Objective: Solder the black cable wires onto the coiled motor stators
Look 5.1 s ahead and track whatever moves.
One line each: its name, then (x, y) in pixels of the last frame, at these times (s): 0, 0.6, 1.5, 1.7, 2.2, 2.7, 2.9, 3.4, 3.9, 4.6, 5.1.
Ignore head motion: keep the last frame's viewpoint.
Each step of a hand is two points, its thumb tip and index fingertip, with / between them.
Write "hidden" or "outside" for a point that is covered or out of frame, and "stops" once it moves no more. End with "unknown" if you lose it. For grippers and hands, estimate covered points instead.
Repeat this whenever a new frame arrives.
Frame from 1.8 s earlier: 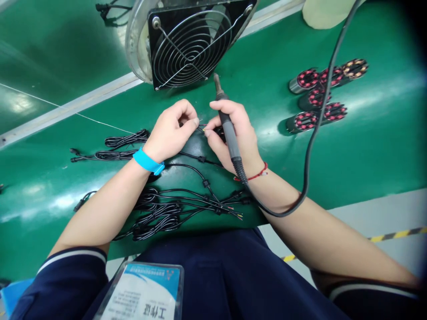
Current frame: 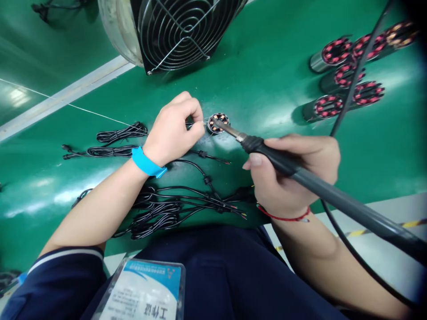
gray soldering iron: (314, 180) (309, 178) (308, 175) (307, 174) (294, 160) (232, 129) (232, 128) (229, 132) (243, 127) (240, 126) (246, 125)
thin solder wire: (87, 110) (92, 112) (96, 114) (96, 113) (93, 112) (90, 112) (90, 111) (82, 110) (78, 87) (55, 106) (60, 70)
bundled black cable: (122, 134) (124, 133) (124, 134) (125, 133) (123, 134) (122, 134) (122, 133) (120, 134) (118, 134) (103, 136) (113, 133)
left hand: (194, 123)/(196, 129) (198, 120)/(195, 127) (196, 121)/(194, 126) (198, 119)/(194, 126) (200, 120)/(194, 127) (200, 119)/(196, 124) (201, 118)/(197, 124) (199, 114)/(199, 120) (204, 105)/(198, 114) (167, 110)/(166, 116) (201, 114)/(197, 120)
right hand: (245, 156)/(262, 142) (238, 156)/(255, 143) (242, 155)/(260, 140) (245, 151)/(259, 137) (238, 123)/(227, 98) (215, 126)/(208, 97) (214, 119)/(208, 97) (207, 125)/(207, 100) (213, 124)/(221, 93) (212, 124)/(219, 87) (211, 123)/(225, 86)

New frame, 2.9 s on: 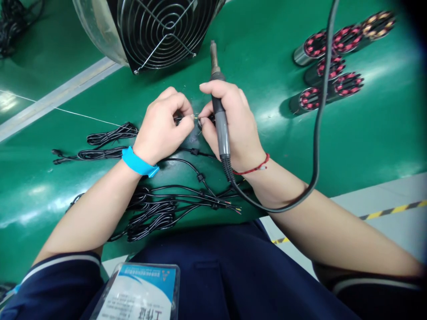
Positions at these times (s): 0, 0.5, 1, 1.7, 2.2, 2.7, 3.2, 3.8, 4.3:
gray soldering iron: (221, 124) (219, 129) (231, 123) (228, 123) (233, 121) (232, 123) (222, 128) (299, 162) (297, 173)
thin solder wire: (77, 114) (68, 113) (62, 89) (40, 111) (41, 73) (56, 97) (60, 109) (68, 108) (78, 109)
bundled black cable: (112, 135) (110, 136) (108, 136) (93, 138) (103, 135) (107, 136) (109, 136) (110, 136) (115, 135)
left hand: (191, 116)/(187, 123) (189, 113)/(189, 119) (193, 103)/(187, 112) (157, 110)/(157, 116) (190, 112)/(187, 118) (194, 120)/(193, 123) (183, 121)/(188, 127) (187, 124)/(189, 130) (190, 120)/(190, 129)
right hand: (204, 117)/(195, 95) (197, 123)/(195, 98) (202, 122)/(207, 90) (202, 121)/(205, 84) (201, 121)/(210, 83) (201, 122)/(206, 88) (196, 125)/(193, 98) (238, 140)/(240, 125) (236, 152)/(244, 142)

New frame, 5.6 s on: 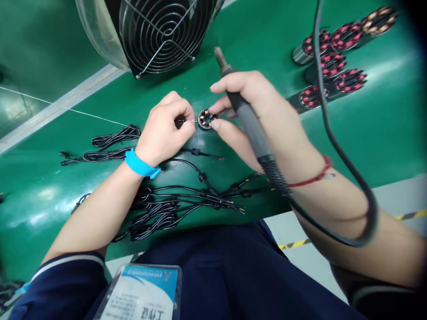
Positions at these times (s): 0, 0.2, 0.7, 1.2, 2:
gray soldering iron: (252, 126) (223, 131) (228, 131) (220, 128) (218, 131)
thin solder wire: (80, 113) (78, 113) (76, 114) (65, 112) (61, 112)
left hand: (188, 122)/(190, 128) (187, 123)/(190, 128) (196, 124)/(199, 123) (187, 115)/(184, 127) (189, 118)/(188, 127)
right hand: (215, 124)/(207, 96) (206, 124)/(193, 106) (207, 122)/(198, 100) (204, 128)/(195, 96) (203, 126)/(192, 96)

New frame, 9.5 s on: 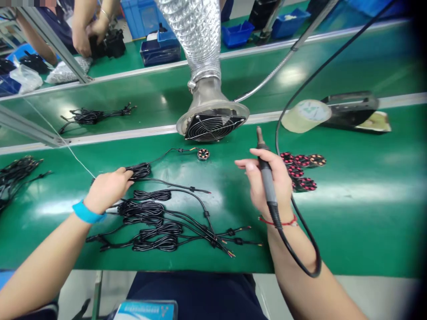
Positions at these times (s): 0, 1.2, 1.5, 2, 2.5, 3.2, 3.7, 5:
gray soldering iron: (268, 180) (230, 188) (224, 186) (225, 187) (228, 185) (239, 187) (242, 188) (238, 187)
thin solder wire: (67, 146) (127, 128) (124, 127) (124, 133) (126, 134) (126, 138) (128, 136) (131, 135)
red-coiled motor stator: (292, 184) (214, 180) (213, 180) (213, 181) (215, 180) (219, 180) stops
bundled black cable: (133, 177) (132, 174) (133, 174) (133, 173) (134, 173) (140, 172) (142, 172) (145, 170)
left hand: (130, 181)/(129, 179) (207, 171)/(206, 177) (206, 174)/(204, 182) (206, 176)/(203, 183) (211, 183)/(206, 189) (210, 179)/(206, 181) (212, 182)/(207, 181) (213, 184)/(210, 186)
right hand: (248, 164)/(248, 152) (225, 187)/(215, 168) (212, 186)/(209, 171) (211, 185)/(211, 170) (212, 185)/(214, 167) (223, 182)/(225, 163) (218, 180)/(231, 162) (216, 182)/(226, 167)

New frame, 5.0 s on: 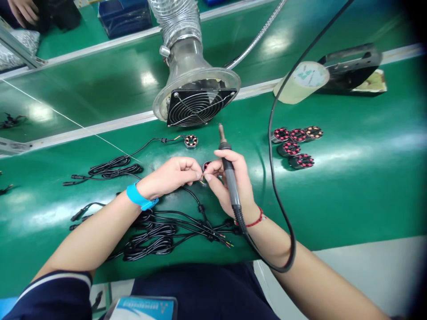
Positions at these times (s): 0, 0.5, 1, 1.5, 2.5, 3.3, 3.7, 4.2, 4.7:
gray soldering iron: (231, 178) (258, 201) (264, 211) (262, 211) (219, 172) (223, 174) (223, 174) (219, 170) (262, 203)
thin solder wire: (90, 132) (91, 128) (97, 130) (100, 131) (98, 128) (104, 124) (107, 120) (105, 126) (109, 125)
left hand: (202, 177)/(200, 180) (193, 168)/(194, 173) (192, 166)/(194, 172) (193, 167)/(195, 172) (194, 166)/(196, 172) (194, 165)/(193, 167) (192, 168)/(194, 173) stops
right hand: (206, 175)/(215, 156) (227, 184)/(228, 173) (225, 191)/(230, 185) (223, 192)/(229, 185) (206, 167)/(200, 149) (205, 169)/(204, 150) (206, 169)/(204, 150) (204, 166)/(199, 148) (230, 185)/(233, 174)

